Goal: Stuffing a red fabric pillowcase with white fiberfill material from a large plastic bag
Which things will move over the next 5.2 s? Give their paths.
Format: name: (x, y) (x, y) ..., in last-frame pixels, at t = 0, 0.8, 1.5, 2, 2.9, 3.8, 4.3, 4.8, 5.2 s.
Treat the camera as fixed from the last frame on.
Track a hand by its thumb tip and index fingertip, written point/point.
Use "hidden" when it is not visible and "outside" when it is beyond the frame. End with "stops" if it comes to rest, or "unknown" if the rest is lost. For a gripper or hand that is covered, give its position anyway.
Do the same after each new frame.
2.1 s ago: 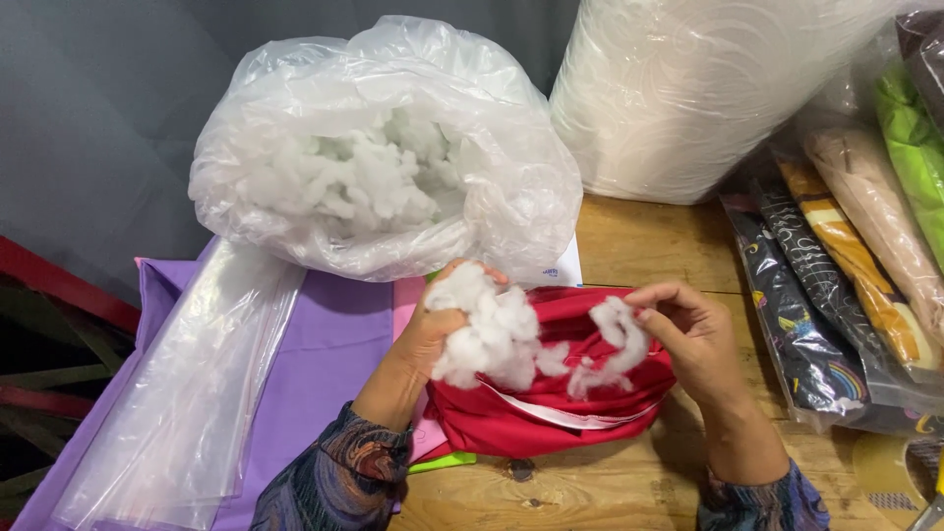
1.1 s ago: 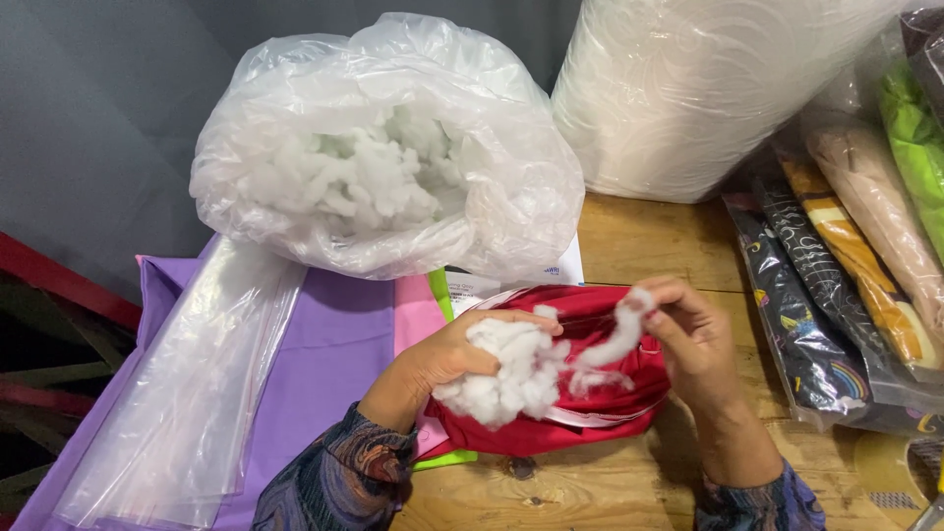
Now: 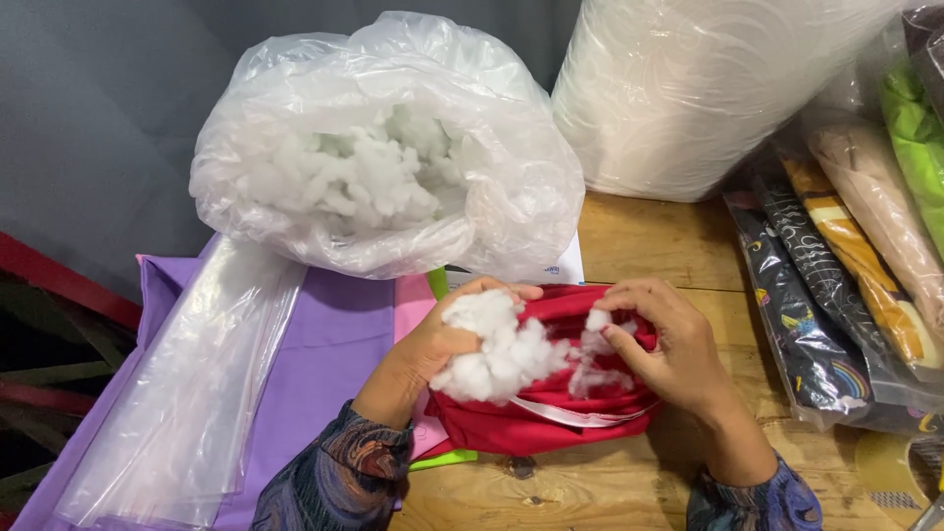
handful of white fiberfill: (494, 350) (507, 340) (515, 350) (502, 343) (502, 333) (477, 319) (505, 334) (518, 351) (520, 354)
left hand: (490, 346)/(519, 299) (498, 337)/(512, 289) (512, 353)/(533, 303) (507, 346)/(522, 295) (492, 330)/(507, 281) (469, 310)/(477, 260) (506, 336)/(518, 284) (519, 359)/(543, 301) (527, 361)/(543, 302)
right hand: (604, 327)/(600, 308) (589, 338)/(593, 297) (582, 353)/(580, 307) (626, 321)/(631, 306) (573, 338)/(561, 315) (590, 347)/(585, 314) (573, 347)/(558, 333) (583, 336)/(581, 327) (556, 358)/(552, 340)

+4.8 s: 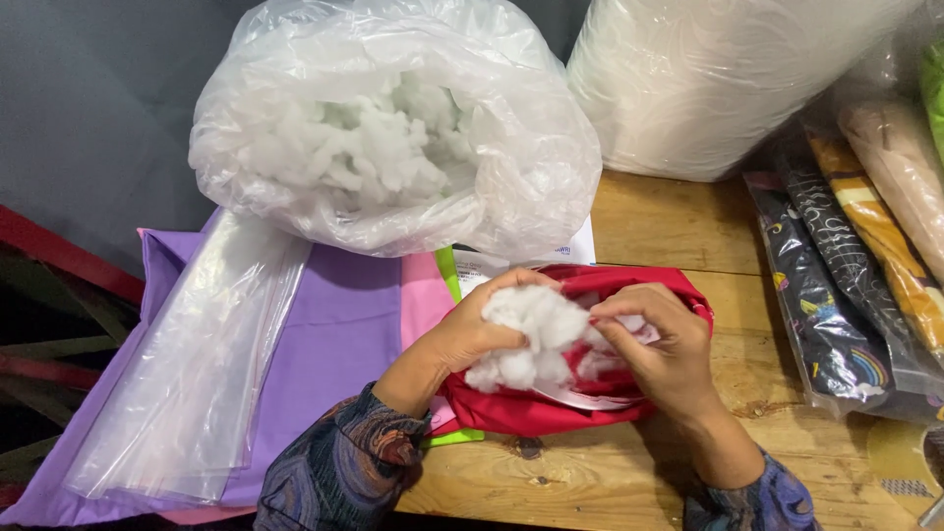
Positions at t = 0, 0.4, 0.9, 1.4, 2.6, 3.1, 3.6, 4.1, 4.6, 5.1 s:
red zippered pillowcase: (572, 351) (572, 351) (572, 351) (572, 351) (572, 351) (600, 344) stops
handful of white fiberfill: (528, 335) (529, 337) (501, 320) (531, 336) (512, 323) (522, 354) (524, 329) (529, 334) (506, 312) (514, 324)
left hand: (528, 342)/(555, 283) (537, 344)/(554, 284) (513, 312)/(512, 275) (555, 344)/(561, 288) (526, 317)/(524, 291) (542, 360)/(551, 334) (531, 322)/(531, 285) (544, 337)/(547, 287) (518, 302)/(512, 255) (536, 325)/(532, 272)
right hand: (596, 320)/(595, 311) (567, 342)/(564, 324) (676, 285)/(680, 279) (572, 336)/(580, 329) (620, 317)/(602, 286) (581, 341)/(601, 290) (593, 314)/(578, 283) (577, 324)/(575, 318) (634, 298)/(630, 276) (576, 331)/(579, 294)

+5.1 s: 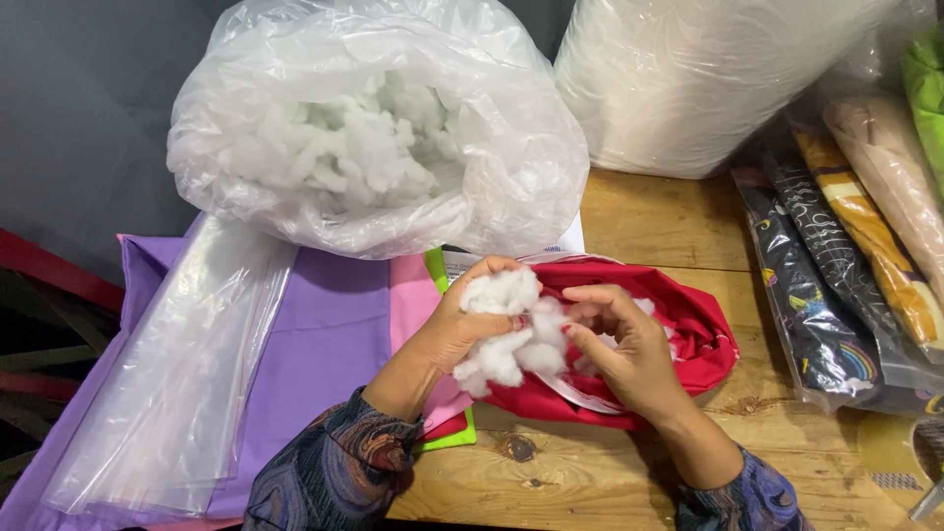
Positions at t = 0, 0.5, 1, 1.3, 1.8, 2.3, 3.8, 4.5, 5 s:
left hand: (525, 326)/(521, 272) (525, 318)/(522, 266) (527, 322)/(524, 270) (525, 312)/(519, 264) (526, 313)/(521, 264) (540, 334)/(535, 288) (523, 318)/(512, 272) (537, 348)/(548, 274) (505, 302)/(509, 253)
right hand: (566, 331)/(568, 293) (630, 299)/(620, 290) (541, 359)/(537, 293) (565, 333)/(567, 293) (535, 352)/(525, 343) (558, 333)/(563, 319) (674, 316)/(663, 293) (552, 336)/(552, 304) (598, 302)/(601, 268)

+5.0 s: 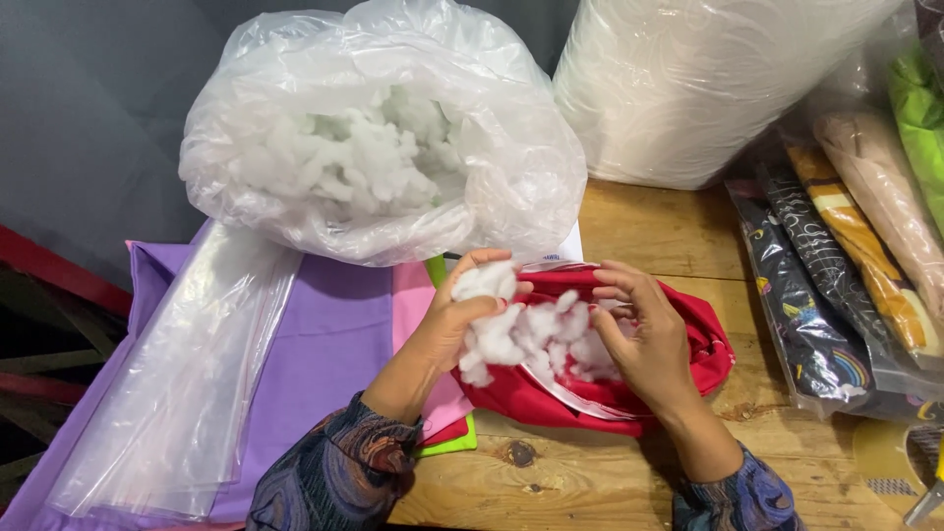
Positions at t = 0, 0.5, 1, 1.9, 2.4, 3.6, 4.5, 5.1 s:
handful of white fiberfill: (493, 317) (522, 351) (524, 335) (495, 318) (515, 330) (515, 342) (504, 325) (525, 333)
left hand: (506, 306)/(509, 260) (542, 365)/(559, 287) (528, 343)/(543, 297) (516, 292)/(507, 275) (529, 329)/(537, 281) (539, 337)/(540, 316) (506, 324)/(527, 270) (547, 346)/(548, 295)
right hand: (597, 307)/(599, 274) (551, 344)/(542, 334) (611, 301)/(611, 298) (608, 303)/(636, 272) (589, 308)/(586, 285) (577, 330)/(571, 326) (576, 330)/(566, 301) (582, 319)/(579, 309)

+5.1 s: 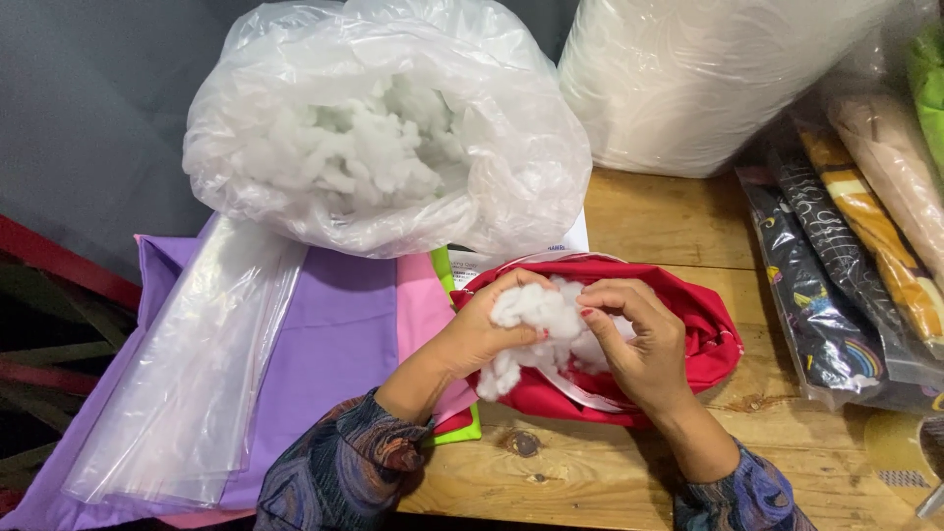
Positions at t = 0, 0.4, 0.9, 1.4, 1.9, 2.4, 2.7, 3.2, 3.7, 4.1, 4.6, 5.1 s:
handful of white fiberfill: (528, 324) (525, 320) (483, 298) (509, 311) (533, 324) (501, 308) (507, 314) (519, 321) (494, 306) (486, 299) (480, 291) (482, 288)
left hand: (550, 337)/(551, 286) (553, 321)/(549, 307) (508, 276)/(502, 275) (543, 303)/(528, 291) (557, 344)/(538, 327) (533, 304)/(512, 289) (546, 315)/(519, 295) (551, 319)/(524, 305) (525, 306)/(502, 293) (518, 288)/(491, 279) (513, 269)/(494, 271) (504, 274)/(488, 265)
right hand: (585, 310)/(582, 300) (585, 312)/(586, 305) (736, 257)/(758, 248) (640, 296)/(663, 263) (576, 326)/(592, 306) (629, 303)/(652, 276) (554, 350)/(552, 347) (566, 346)/(566, 343) (669, 315)/(665, 308) (620, 297)/(643, 281) (542, 337)/(532, 318) (570, 324)/(567, 317)

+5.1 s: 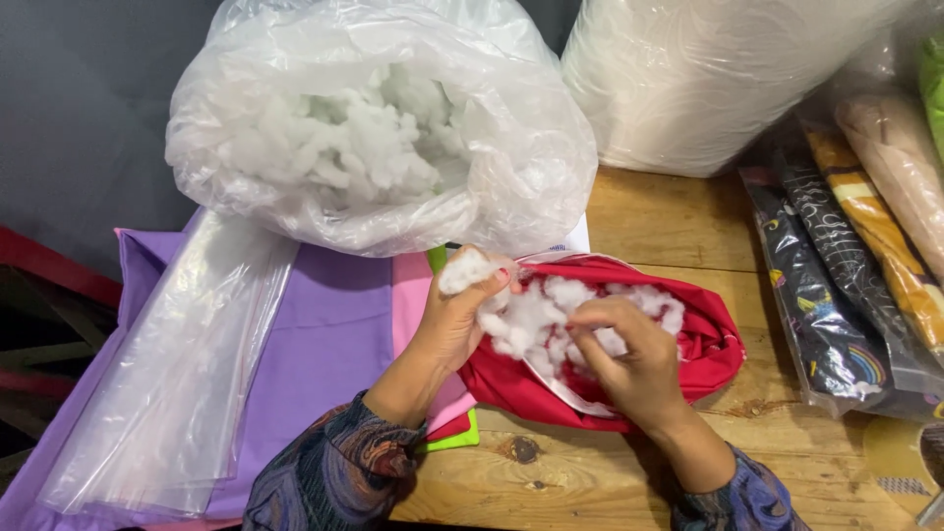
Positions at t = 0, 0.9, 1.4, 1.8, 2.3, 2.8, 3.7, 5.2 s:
handful of white fiberfill: (484, 291) (494, 296) (501, 293) (530, 303) (509, 295) (514, 294) (540, 295) (543, 328)
left hand: (506, 277)/(490, 267) (514, 286)/(516, 271) (513, 280)/(520, 264) (534, 299)/(532, 279) (510, 288)/(499, 274) (507, 284)/(509, 268) (532, 295)/(529, 276) (562, 338)/(541, 328)
right hand: (575, 330)/(573, 322) (567, 336)/(566, 319) (618, 344)/(596, 292) (535, 358)/(528, 347) (665, 313)/(662, 293) (583, 341)/(588, 306) (619, 302)/(632, 272) (688, 325)/(677, 320)

